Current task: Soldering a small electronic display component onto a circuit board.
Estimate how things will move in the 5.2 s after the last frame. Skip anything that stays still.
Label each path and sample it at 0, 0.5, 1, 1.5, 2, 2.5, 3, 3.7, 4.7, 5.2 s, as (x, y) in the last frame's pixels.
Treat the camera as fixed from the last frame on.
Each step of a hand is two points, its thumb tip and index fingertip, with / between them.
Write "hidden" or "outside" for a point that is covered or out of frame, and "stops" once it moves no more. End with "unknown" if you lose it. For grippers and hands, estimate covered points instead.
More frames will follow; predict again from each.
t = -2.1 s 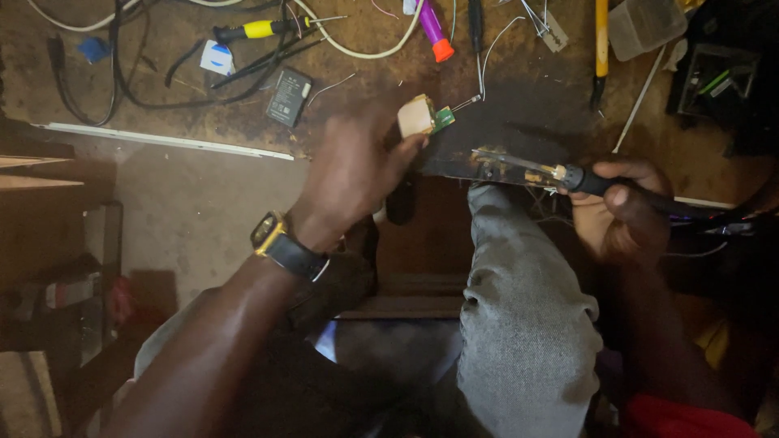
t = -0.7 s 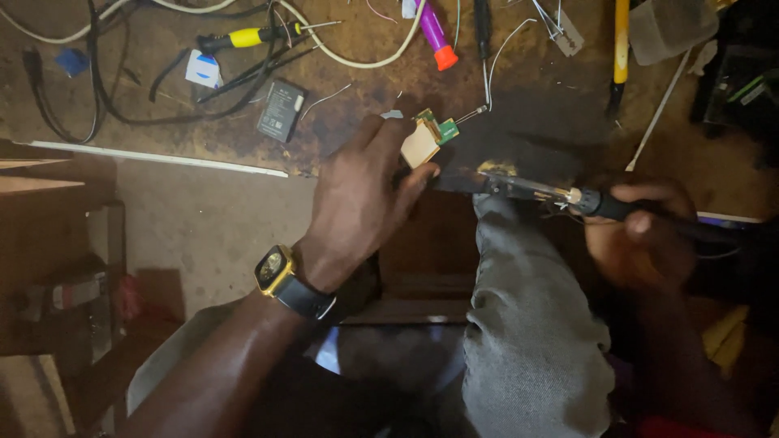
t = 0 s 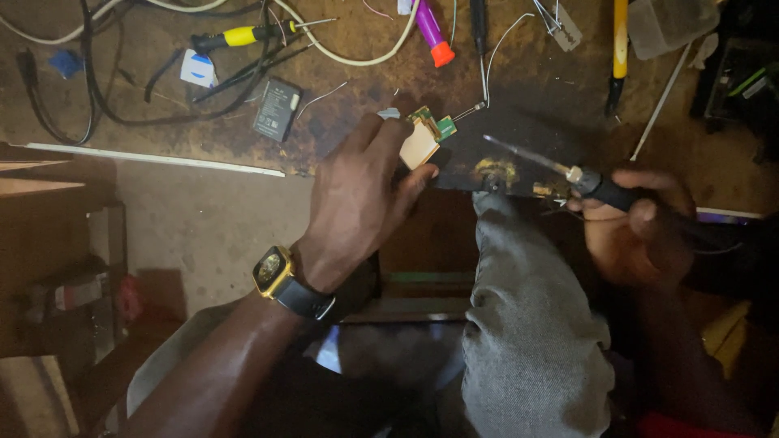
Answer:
black-handled soldering iron: (599, 187) (566, 203) (589, 189) (576, 195) (560, 209) (545, 209) (541, 209) (552, 195) (578, 167) (571, 159)
small LCD display module: (419, 145) (415, 143) (416, 134) (420, 131) (412, 125) (402, 140) (403, 141) (409, 131) (411, 110) (333, 71)
left hand: (433, 167)/(408, 136) (420, 163)/(401, 125) (423, 157)/(401, 112) (429, 151)/(405, 99) (424, 143)/(400, 121) (419, 158)/(418, 117) (401, 163)/(420, 119) (423, 149)/(412, 113) (398, 133)/(394, 85) (303, 81)/(371, 53)
right hand: (644, 211)/(622, 180) (596, 232)/(589, 195) (636, 222)/(617, 182) (602, 234)/(602, 185) (575, 225)/(564, 210) (571, 247)/(563, 205) (570, 239)/(560, 203) (586, 221)/(579, 188) (620, 196)/(603, 160) (612, 177)/(586, 151)

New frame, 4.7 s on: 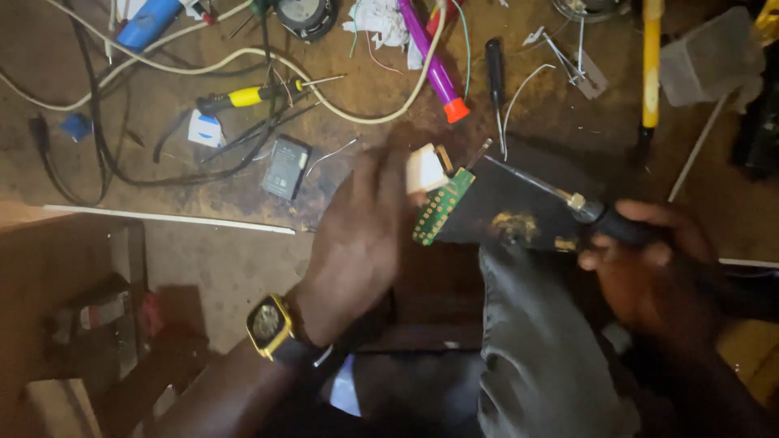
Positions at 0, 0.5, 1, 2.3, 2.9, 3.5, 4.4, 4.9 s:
black-handled soldering iron: (604, 218) (596, 208) (606, 213) (606, 210) (627, 205) (622, 205) (616, 208) (605, 217)
small LCD display module: (425, 169) (342, 153) (410, 226) (417, 254) (459, 285) (397, 234) (398, 239) (402, 218)
green circuit board: (439, 209) (439, 209) (439, 209) (433, 208) (465, 214) (448, 200) (464, 186) (464, 186)
left hand: (411, 193)/(406, 145) (312, 172)/(382, 127) (397, 238)/(413, 208) (391, 229)/(466, 189) (438, 242)/(489, 211) (384, 235)/(411, 181) (412, 247)/(415, 244) (412, 229)/(409, 190)
right hand: (652, 255)/(631, 210) (643, 233)/(612, 197) (651, 238)/(618, 200) (658, 237)/(620, 199) (683, 228)/(647, 192) (674, 229)/(639, 192) (668, 240)/(634, 198) (652, 247)/(623, 208)

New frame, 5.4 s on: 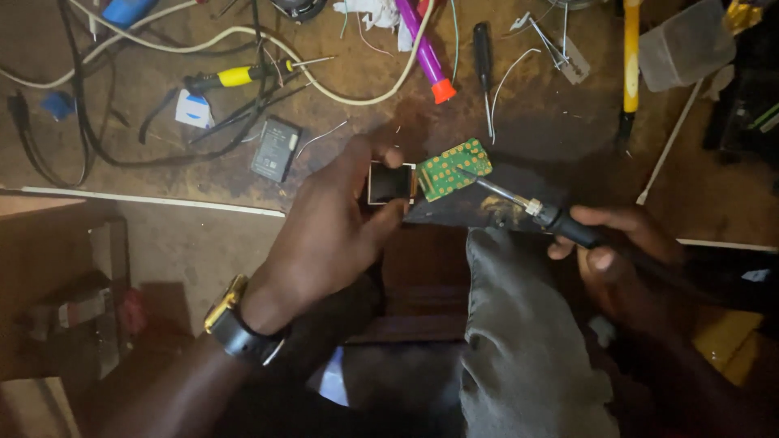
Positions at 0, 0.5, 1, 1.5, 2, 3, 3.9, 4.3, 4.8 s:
black-handled soldering iron: (564, 224) (567, 236) (570, 233) (568, 236) (568, 236) (564, 241) (711, 244) (576, 226) (563, 214)
small LCD display module: (391, 184) (403, 186) (403, 187) (404, 188) (404, 189) (405, 188) (377, 182) (387, 203) (395, 193)
left hand: (397, 207)/(392, 168) (406, 207)/(408, 169) (407, 209)/(407, 169) (409, 208)/(408, 169) (408, 210)/(409, 170) (406, 209)/(406, 168) (392, 207)/(371, 160) (412, 219)/(401, 150) (416, 202)/(391, 157)
right hand: (597, 253)/(580, 215) (588, 265)/(588, 227) (591, 264)/(594, 221) (590, 265)/(590, 225) (591, 266)/(592, 225) (588, 270)/(580, 235) (755, 220)/(715, 244) (612, 267)/(610, 222) (577, 256)/(560, 227)

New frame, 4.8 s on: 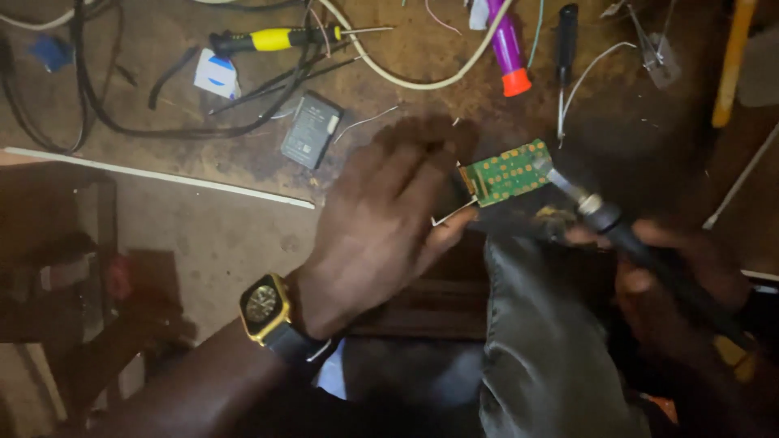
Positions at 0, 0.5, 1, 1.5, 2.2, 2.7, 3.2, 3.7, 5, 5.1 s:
black-handled soldering iron: (615, 230) (604, 188) (645, 250) (624, 259) (612, 272) (610, 272) (612, 274) (612, 273) (606, 277) (607, 277)
small LCD display module: (450, 197) (467, 204) (470, 217) (468, 213) stops
left hand: (473, 210)/(450, 155) (495, 222)/(471, 175) (499, 221)/(465, 189) (492, 215)/(460, 186) stops
right hand: (627, 277)/(608, 242) (620, 247)/(602, 183) (669, 245)/(608, 266) (649, 298)/(642, 255) (629, 299)/(639, 271) (623, 303)/(634, 273) (628, 301)/(636, 274) (632, 303)/(638, 273) (623, 302)/(634, 277) (621, 301)/(633, 277)

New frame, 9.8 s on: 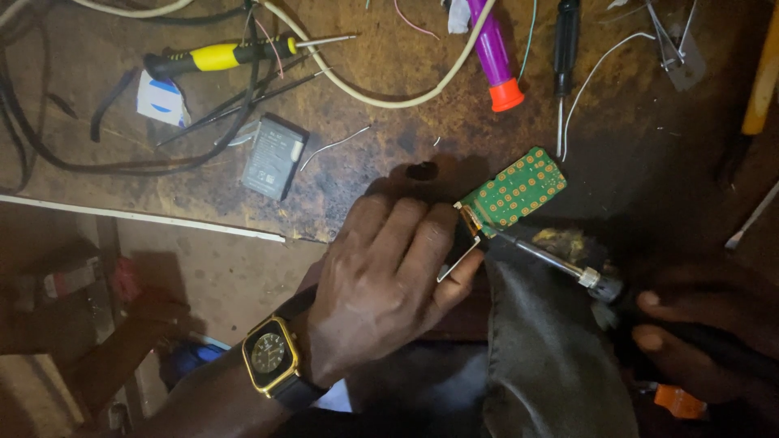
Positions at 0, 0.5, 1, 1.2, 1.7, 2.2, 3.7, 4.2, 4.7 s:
black-handled soldering iron: (623, 297) (620, 297) (619, 295) (618, 295) (621, 294) (603, 289) (606, 291) (612, 293) (618, 296)
right hand: (642, 326)/(653, 301) (636, 326)/(647, 299) (637, 321)/(648, 297) (638, 325)/(646, 306) (636, 323)/(647, 299) (612, 320)/(628, 289) (617, 323)/(630, 295) (626, 321)/(637, 295) (639, 357)/(638, 323)

